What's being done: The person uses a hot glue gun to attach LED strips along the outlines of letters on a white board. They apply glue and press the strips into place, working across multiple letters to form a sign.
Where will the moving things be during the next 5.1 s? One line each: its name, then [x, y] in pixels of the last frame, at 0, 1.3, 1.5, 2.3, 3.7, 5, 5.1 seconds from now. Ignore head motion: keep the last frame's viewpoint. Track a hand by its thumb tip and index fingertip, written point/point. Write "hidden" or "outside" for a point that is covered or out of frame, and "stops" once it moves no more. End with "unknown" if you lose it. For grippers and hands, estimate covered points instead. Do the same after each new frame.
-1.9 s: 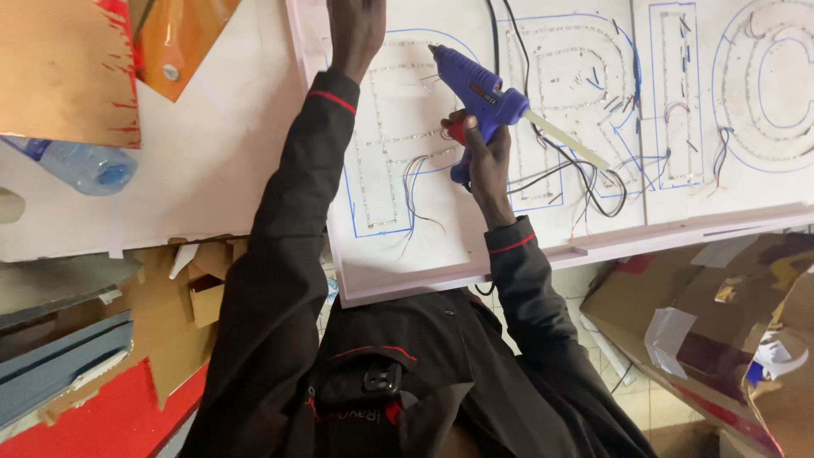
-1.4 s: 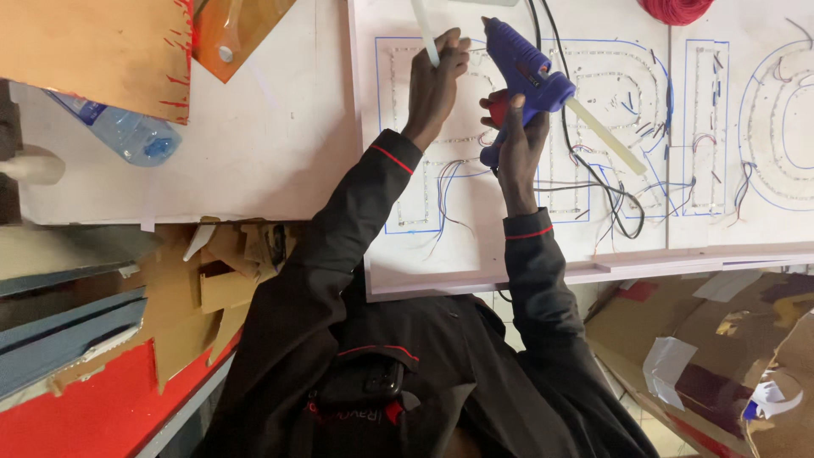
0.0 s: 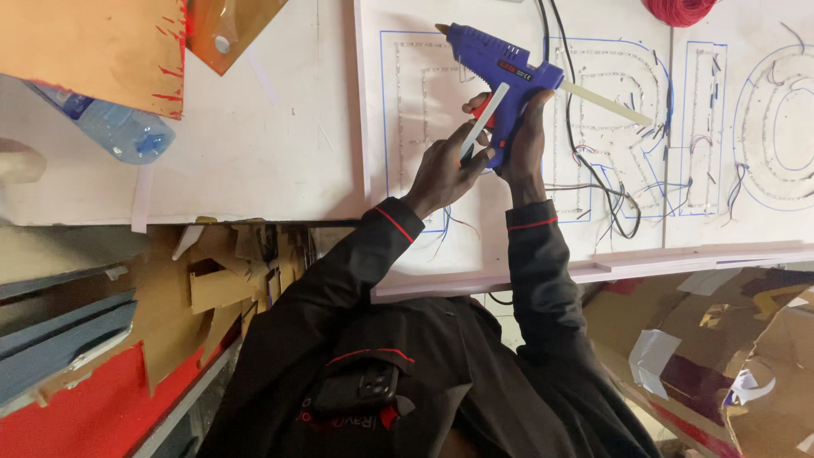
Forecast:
blue hot glue gun: [509, 74] [545, 76] [540, 66] [496, 32] outside [512, 0] [521, 1]
translucent spare glue stick: [468, 144] [498, 145] [494, 140] [473, 60] [462, 13] [486, 30] [493, 39]
left hand: [488, 149]/[482, 141] [525, 160]/[514, 155] [521, 153]/[511, 150] [504, 58]/[494, 59] outside/[480, 14] [519, 28]/[511, 30] [527, 42]/[514, 42]
right hand: [551, 89]/[472, 106] [579, 102]/[525, 76] [558, 99]/[521, 82] [505, 92]/[502, 77] outside outside outside

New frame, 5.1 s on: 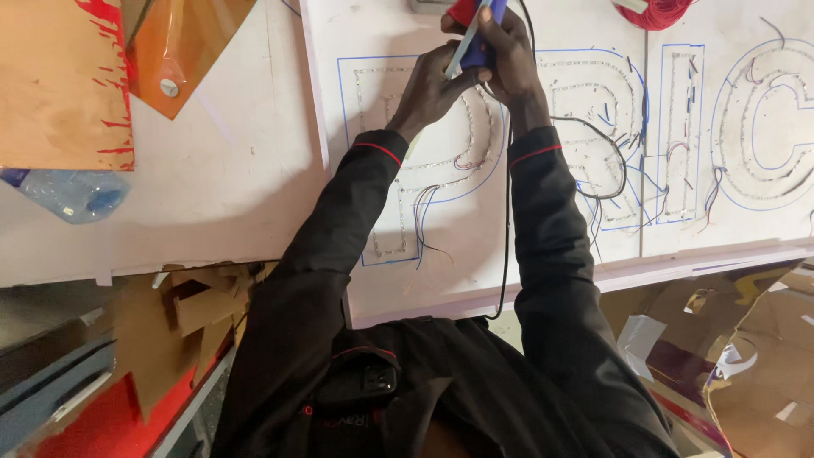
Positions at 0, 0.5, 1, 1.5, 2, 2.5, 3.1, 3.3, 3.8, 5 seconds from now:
blue hot glue gun: [480, 25] [519, 25] [503, 34] [491, 34] [451, 73] [435, 72] [435, 71] [434, 69] [437, 64] [446, 61]
translucent spare glue stick: [454, 64] [433, 72] [426, 77] [463, 92] [502, 166] [488, 152] [489, 151] [489, 152] [487, 139] [492, 131]
left hand: [489, 68]/[477, 64] [452, 67]/[461, 77] [446, 67]/[456, 75] [467, 96]/[481, 119] [512, 164]/[512, 190] [493, 151]/[496, 169] [495, 153]/[503, 166] [494, 154]/[500, 167] [494, 143]/[498, 152] [499, 130]/[498, 146]
right hand: [484, 8]/[453, 10] [526, 23]/[486, 22] [537, 30]/[470, 44] [507, 42]/[460, 45] [465, 75]/[447, 109] [437, 84]/[443, 114] [434, 86]/[441, 111] [434, 85]/[441, 111] [441, 75]/[444, 103] [433, 60]/[443, 86]

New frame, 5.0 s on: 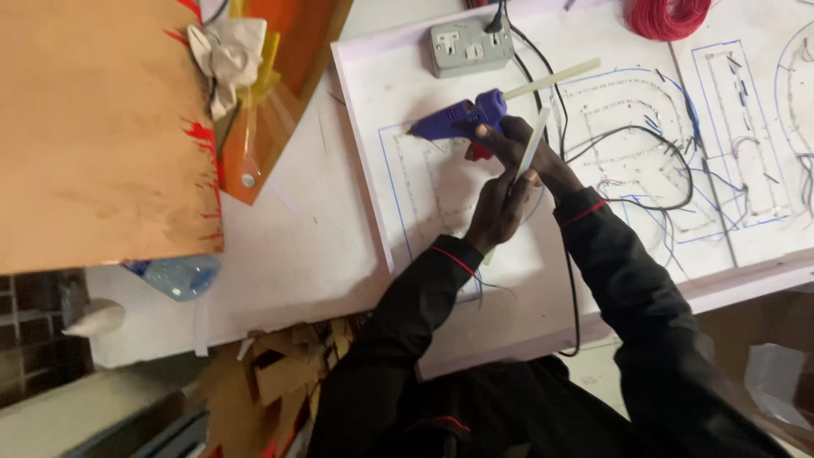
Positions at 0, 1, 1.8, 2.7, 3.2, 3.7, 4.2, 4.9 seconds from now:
blue hot glue gun: [468, 121] [456, 135] [457, 134] [511, 119] [525, 120] [525, 118] [533, 118] [571, 128]
left hand: [529, 170]/[532, 185] [526, 181]/[535, 189] [526, 182]/[536, 191] [529, 181]/[537, 194] [530, 183]/[539, 190] [530, 183]/[539, 194] [533, 182]/[538, 196] [543, 180]/[541, 199]
right hand: [456, 122]/[470, 142] [462, 143]/[465, 158] [461, 145]/[471, 168] [519, 130]/[503, 125] [536, 128]/[529, 145] [531, 125]/[533, 150] [544, 128]/[539, 157] [572, 126]/[567, 153]

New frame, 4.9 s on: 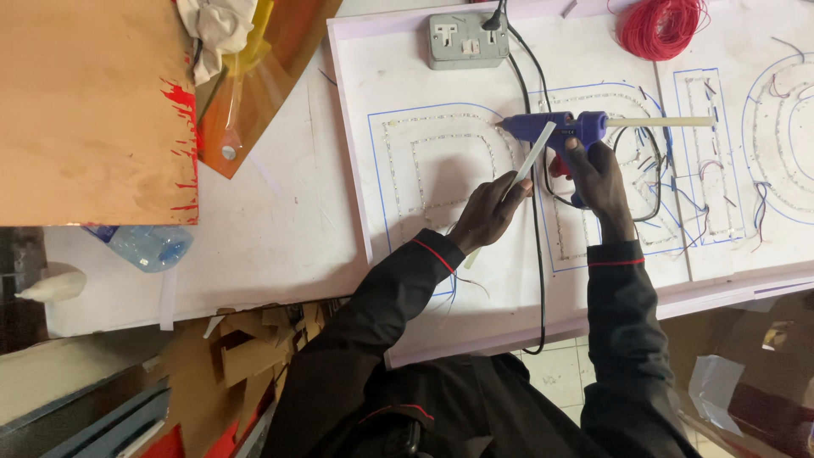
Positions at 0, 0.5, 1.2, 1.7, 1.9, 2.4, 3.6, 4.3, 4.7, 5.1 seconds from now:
blue hot glue gun: [560, 132] [565, 131] [571, 136] [551, 154] [550, 156] [548, 156] [547, 197] [547, 200] [549, 198] [569, 195]
translucent spare glue stick: [515, 184] [516, 183] [514, 185] [470, 165] [462, 164] [461, 165] [465, 166] stops
left hand: [528, 180]/[524, 199] [528, 177]/[525, 196] [528, 183]/[525, 199] [478, 149]/[492, 172] [469, 144]/[486, 167] [458, 142]/[483, 166] [463, 144]/[487, 167] [467, 145]/[490, 167] stops
right hand: [561, 131]/[553, 157] [567, 132]/[562, 165] [574, 135]/[568, 168] [555, 153]/[546, 178] [551, 154]/[543, 172] [553, 167]/[548, 175] [558, 208]/[552, 222] [555, 208]/[552, 222] [556, 207]/[553, 218] [570, 206]/[570, 215]

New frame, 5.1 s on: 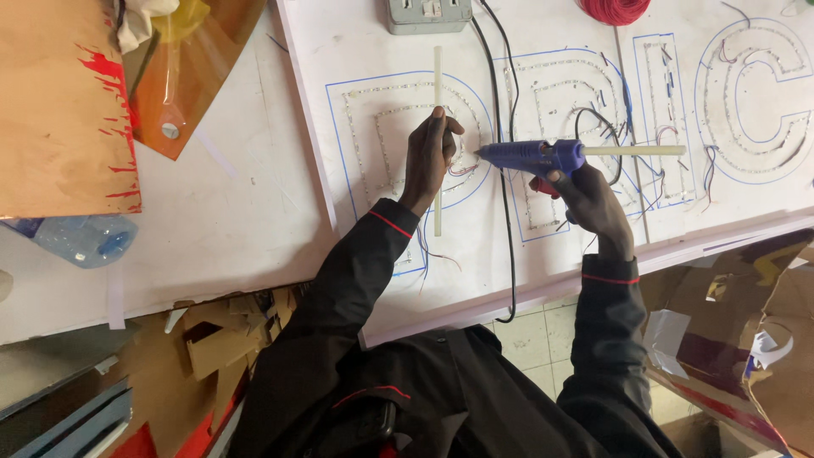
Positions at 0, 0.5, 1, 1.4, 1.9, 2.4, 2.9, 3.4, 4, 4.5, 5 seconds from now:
blue hot glue gun: [539, 158] [544, 165] [542, 162] [540, 163] [542, 139] [534, 153] [509, 183] [503, 184] [502, 184] [503, 187] [495, 177]
translucent spare glue stick: [438, 134] [443, 135] [443, 137] [445, 136] [438, 133] [425, 124] [415, 120] [421, 120] [429, 116] [431, 118] [415, 115]
left hand: [438, 109]/[462, 134] [444, 110]/[465, 135] [445, 110]/[466, 136] [444, 110]/[466, 137] [437, 106]/[460, 132] [431, 97]/[446, 121] [433, 99]/[437, 114] [442, 100]/[445, 119] [448, 107]/[447, 128] [448, 109]/[442, 135] [432, 103]/[432, 126]
right hand: [541, 169]/[541, 179] [546, 174]/[551, 190] [548, 175]/[550, 194] [547, 175]/[552, 196] [545, 153]/[549, 167] [535, 163]/[534, 175] [523, 192]/[528, 208] [516, 194]/[519, 208] [514, 197]/[516, 210] [514, 199]/[517, 213] [506, 185]/[496, 190]

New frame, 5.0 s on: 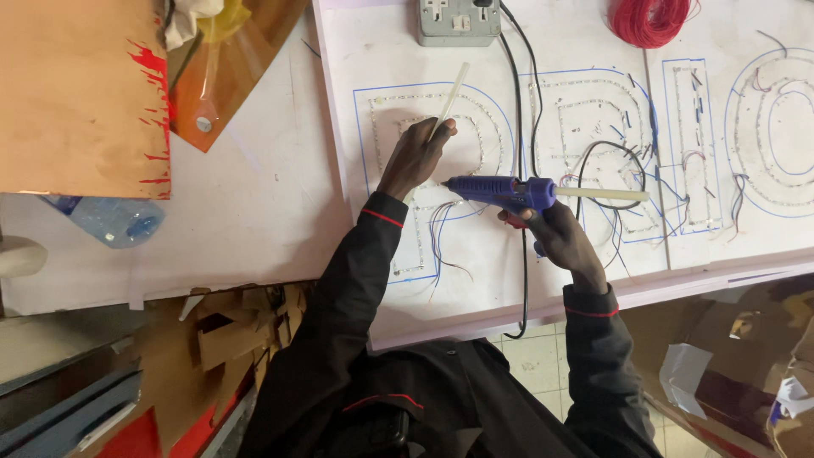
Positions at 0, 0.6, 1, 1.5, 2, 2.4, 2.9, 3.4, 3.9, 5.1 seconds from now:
blue hot glue gun: [509, 195] [469, 195] [453, 196] [450, 200] [478, 190] [474, 175] [461, 174] [474, 173] [503, 165] [479, 217]
translucent spare glue stick: [435, 130] [400, 130] [396, 126] [395, 129] [387, 133] [383, 129] [380, 126] [379, 124] [376, 126] [388, 133]
left hand: [452, 120]/[451, 142] [411, 116]/[416, 145] [406, 117]/[416, 144] [406, 116]/[413, 145] [396, 117]/[402, 144] [393, 124]/[396, 145] [382, 115]/[392, 144] [380, 116]/[393, 145] [377, 113]/[394, 146] [395, 121]/[407, 151]
right hand: [519, 203]/[509, 208] [478, 206]/[484, 220] [463, 211]/[472, 223] [461, 214]/[470, 223] [483, 204]/[488, 213] [477, 190]/[478, 198] [468, 188]/[470, 202] [481, 189]/[482, 204] [512, 176]/[496, 182] [487, 232]/[495, 236]

